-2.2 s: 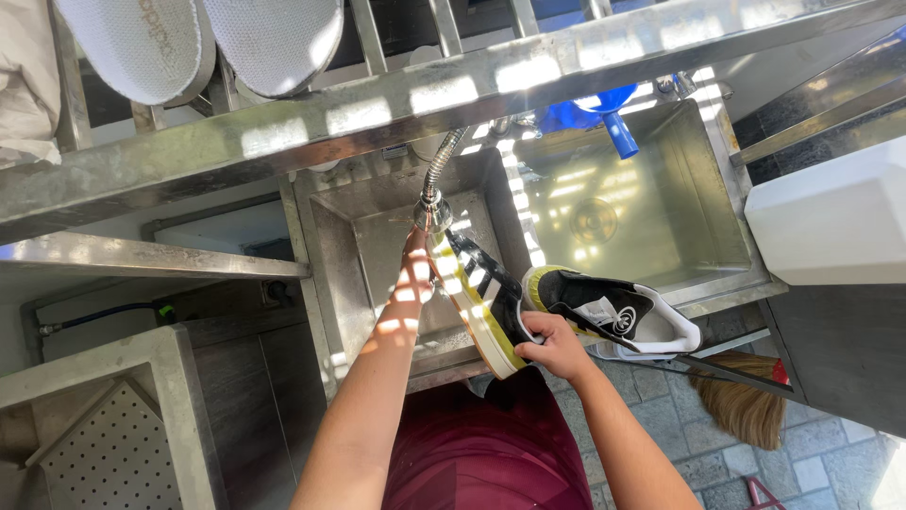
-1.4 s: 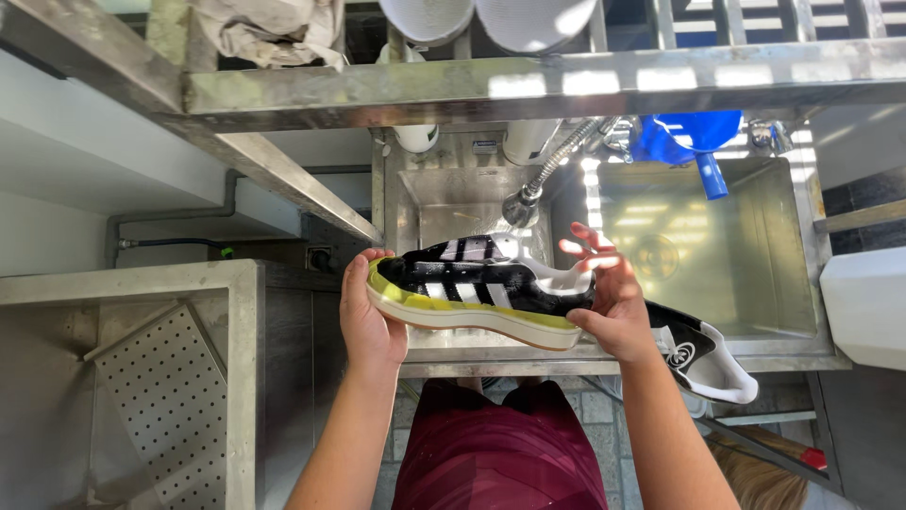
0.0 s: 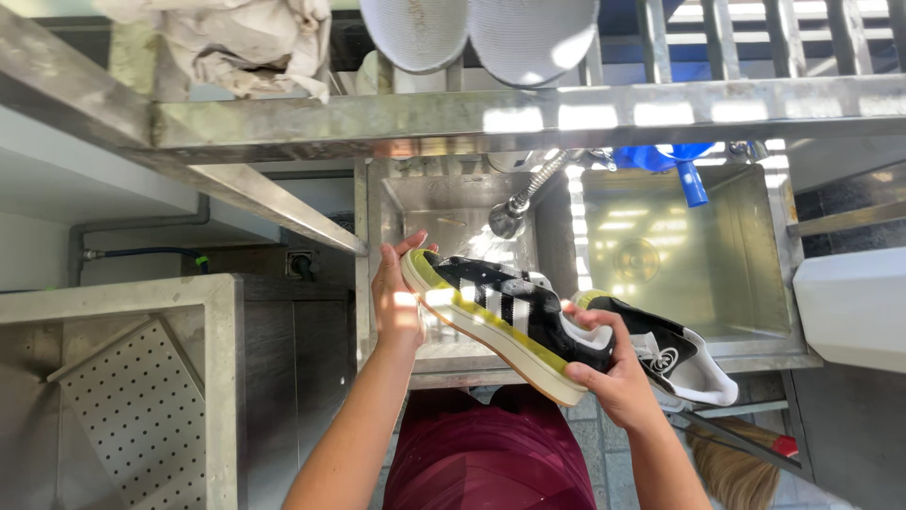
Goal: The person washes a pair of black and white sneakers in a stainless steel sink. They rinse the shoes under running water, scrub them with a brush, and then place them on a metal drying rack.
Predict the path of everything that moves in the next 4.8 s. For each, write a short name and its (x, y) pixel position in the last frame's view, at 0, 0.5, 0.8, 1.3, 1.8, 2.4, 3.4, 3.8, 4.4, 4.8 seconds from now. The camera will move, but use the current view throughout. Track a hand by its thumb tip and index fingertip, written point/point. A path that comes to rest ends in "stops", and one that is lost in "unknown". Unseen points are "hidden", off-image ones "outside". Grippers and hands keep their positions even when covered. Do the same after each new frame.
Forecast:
black sneaker with white stripes and yellow trim: (507, 320) (507, 302) (518, 271) (513, 267) (507, 261) (499, 271) (490, 278) (516, 259) (580, 239) (529, 265)
left hand: (383, 249)/(421, 239) (480, 237)/(485, 234) (487, 237)/(494, 239) (495, 227)/(503, 238) (488, 246)/(494, 244) (481, 237)/(490, 243) (469, 266)/(478, 261) (457, 270)/(455, 274) (482, 234)/(487, 232) (483, 313)/(456, 259)
right hand: (571, 368)/(583, 321) (535, 323)/(534, 331) (529, 296)/(541, 310) (521, 293)/(521, 290) (509, 287)/(509, 297) (510, 294)/(529, 266) (504, 242)/(514, 243) (563, 220)/(564, 229) (633, 224)/(627, 231) (588, 242)/(578, 252)

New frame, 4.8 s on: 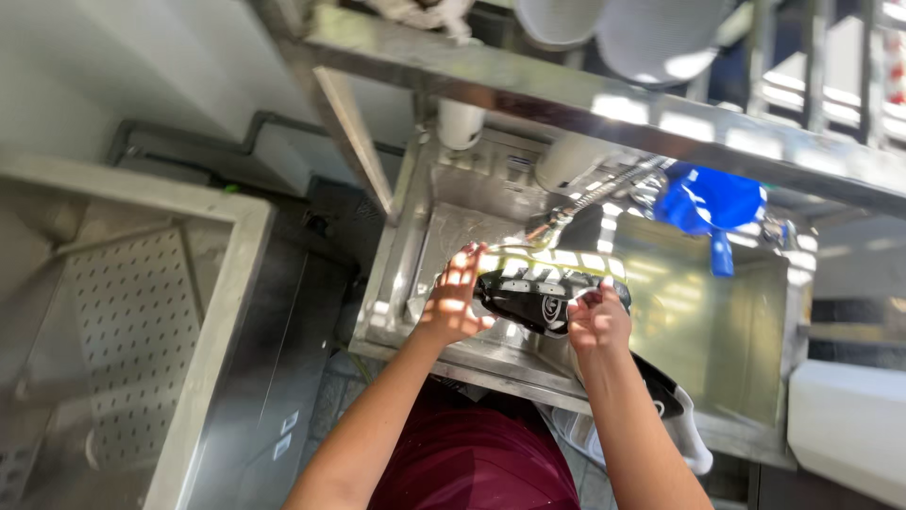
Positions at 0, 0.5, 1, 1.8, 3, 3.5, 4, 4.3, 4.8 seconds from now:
black sneaker with white stripes and yellow trim: (545, 286) (408, 326) (362, 308) (359, 311) (360, 320) stops
black sneaker with white stripes and yellow trim: (665, 407) (665, 407) (665, 407) (623, 418) (533, 292) (534, 268) (536, 266) (539, 259) (540, 282)
left hand: (489, 313)/(482, 253) (393, 384)/(364, 335) (365, 359)/(316, 322) (388, 343)/(346, 300) (508, 268)/(525, 277) (511, 262)/(513, 245) (524, 289)/(530, 233) (521, 276)/(523, 234) (506, 254)/(510, 244)
right hand: (609, 284)/(596, 290) (430, 288)/(423, 291) (572, 332)/(570, 326) (632, 441)/(637, 432) (538, 299)/(529, 295) (541, 265)/(534, 261) (546, 263)/(540, 256) (549, 262)/(555, 254) (564, 260)/(567, 256)

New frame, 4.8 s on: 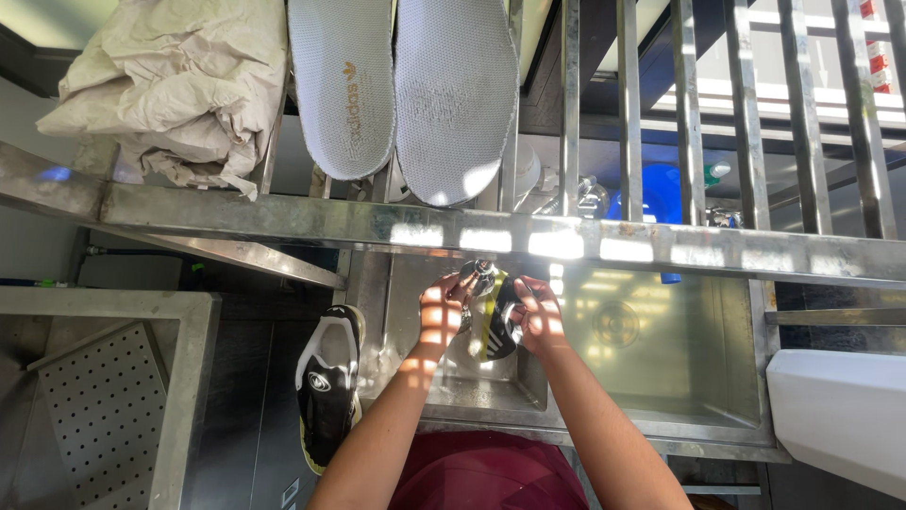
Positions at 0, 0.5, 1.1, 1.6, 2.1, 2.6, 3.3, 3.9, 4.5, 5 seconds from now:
black sneaker with white stripes and yellow trim: (494, 315) (496, 313) (497, 316) (482, 312) (498, 302) (481, 312) (491, 302) (522, 301) (543, 308) (561, 311)
left hand: (463, 289)/(465, 278) (469, 287)/(474, 279) (462, 286)/(466, 277) (428, 307)/(435, 303) (426, 327)/(430, 328) (418, 338)/(421, 319) (424, 353)/(417, 329) (445, 351)/(430, 325) (480, 340)/(472, 309) (490, 338)/(491, 300)
right hand: (518, 285)/(522, 278) (521, 286)/(526, 280) (520, 285)/(524, 281) (524, 279)/(525, 277) (567, 277)/(561, 280) (548, 290)/(540, 294) (563, 282)/(552, 287) (605, 299)/(594, 289) (629, 317)/(616, 307) (637, 326)/(632, 317)

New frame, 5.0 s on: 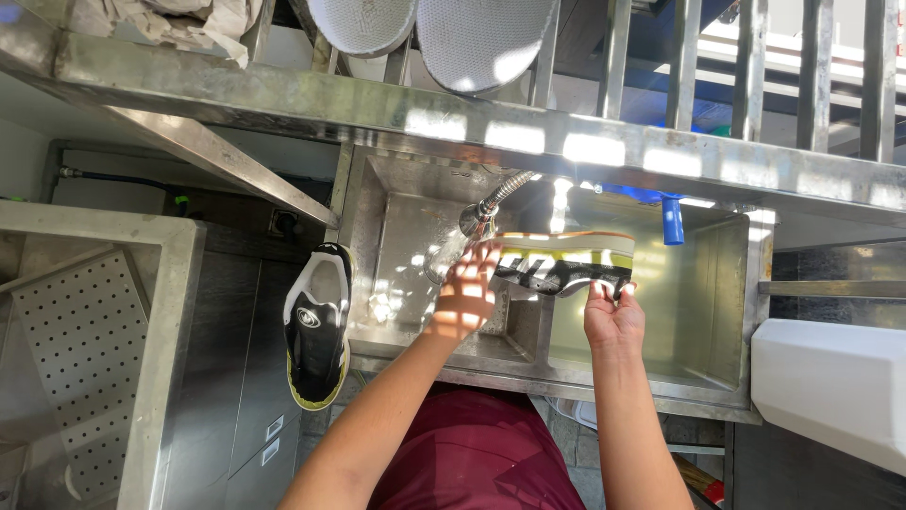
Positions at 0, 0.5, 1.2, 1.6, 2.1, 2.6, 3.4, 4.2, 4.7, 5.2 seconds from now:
black sneaker with white stripes and yellow trim: (559, 264) (572, 268) (475, 267) (479, 275) (486, 254) (496, 262) (496, 290) (507, 320) (521, 300) (530, 285)
left hand: (484, 286)/(489, 247) (507, 278)/(530, 249) (438, 247)/(450, 254) (449, 254)/(462, 259) (471, 274)/(466, 261) (468, 268)/(469, 246) (459, 222)/(466, 230) (450, 226)/(467, 232) (476, 222)/(484, 232) (472, 239)/(485, 240)
right hand: (633, 287)/(629, 278) (629, 272)/(621, 266) (477, 277)/(496, 252) (477, 303)/(484, 272) (488, 263)/(492, 254) (499, 283)/(497, 271) (521, 332)/(513, 314) (562, 368)/(547, 346) (569, 355)/(555, 333) (583, 322)/(569, 310)

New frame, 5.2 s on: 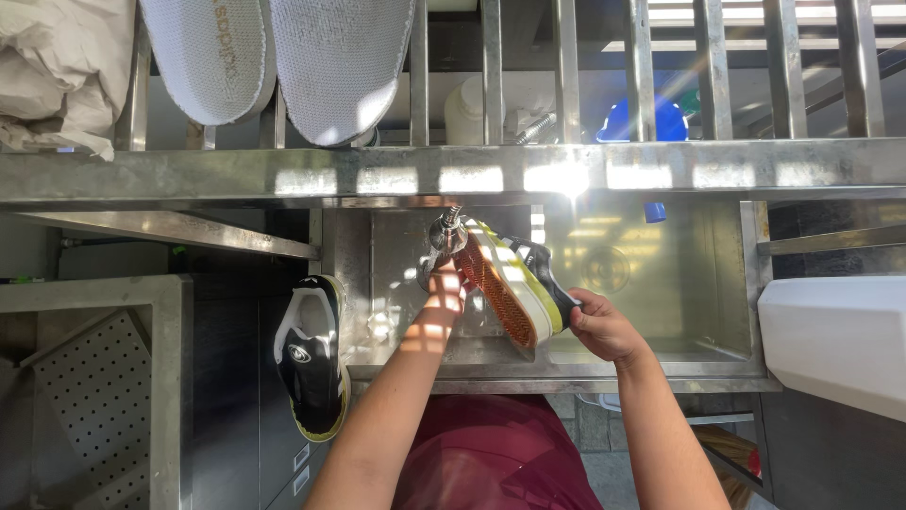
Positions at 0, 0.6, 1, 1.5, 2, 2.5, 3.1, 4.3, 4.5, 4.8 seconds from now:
black sneaker with white stripes and yellow trim: (515, 283) (501, 271) (472, 261) (473, 278) (475, 262) (463, 279) (515, 282) (509, 301) (513, 315) (509, 284)
left hand: (451, 247)/(466, 246) (475, 259)/(474, 246) (460, 282)/(450, 258) (445, 266)/(460, 265) (410, 283)/(414, 279) (467, 294)/(447, 271) (445, 258)/(455, 258) (446, 241)/(453, 236) (443, 236)/(465, 237) (462, 260)/(484, 260)
right hand: (571, 313)/(556, 303) (543, 280)/(528, 275) (501, 254)/(490, 252) (505, 251)/(494, 258) (532, 256)/(521, 253) (509, 270)/(495, 270) (584, 300)/(566, 290) (555, 359)/(551, 342) (573, 372)/(569, 351) (548, 344)/(547, 325)

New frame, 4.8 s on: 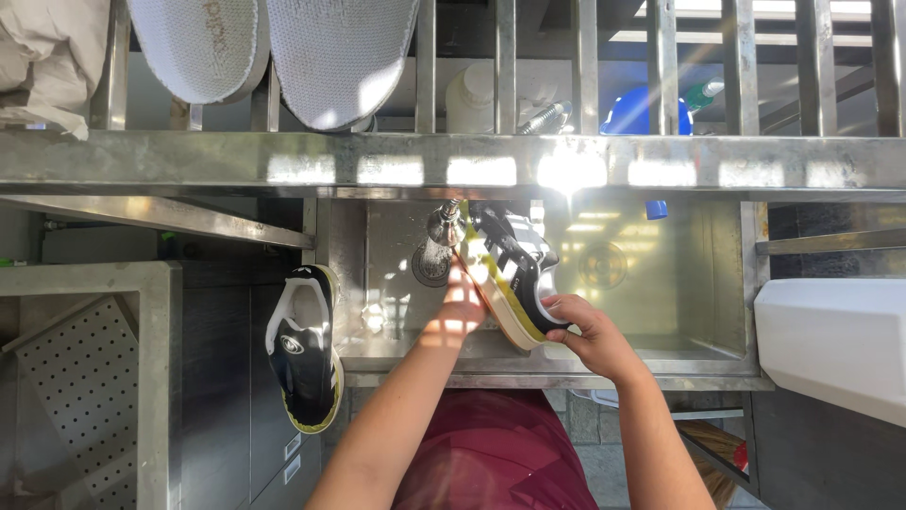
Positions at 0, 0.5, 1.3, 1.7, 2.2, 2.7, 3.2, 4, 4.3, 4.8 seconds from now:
black sneaker with white stripes and yellow trim: (508, 275) (513, 300) (507, 301) (498, 257) (460, 247) (470, 248) (479, 279) (484, 247) (508, 249) (510, 295)
left hand: (461, 249)/(483, 250) (444, 233)/(458, 239) (435, 228)/(449, 234) (469, 243)/(480, 239) (442, 253)/(427, 229) (454, 257)/(443, 220) (451, 224)/(459, 219) (432, 258)/(442, 257) (440, 236)/(447, 245) (444, 226)/(451, 229)
right hand: (546, 335)/(545, 316) (563, 355)/(557, 333) (565, 351)/(551, 328) (522, 299)/(515, 287) (468, 259)/(473, 249) (469, 262)/(470, 239) (470, 245)/(477, 247) (535, 213)/(528, 213) (596, 237)/(569, 239) (567, 294)/(559, 294)

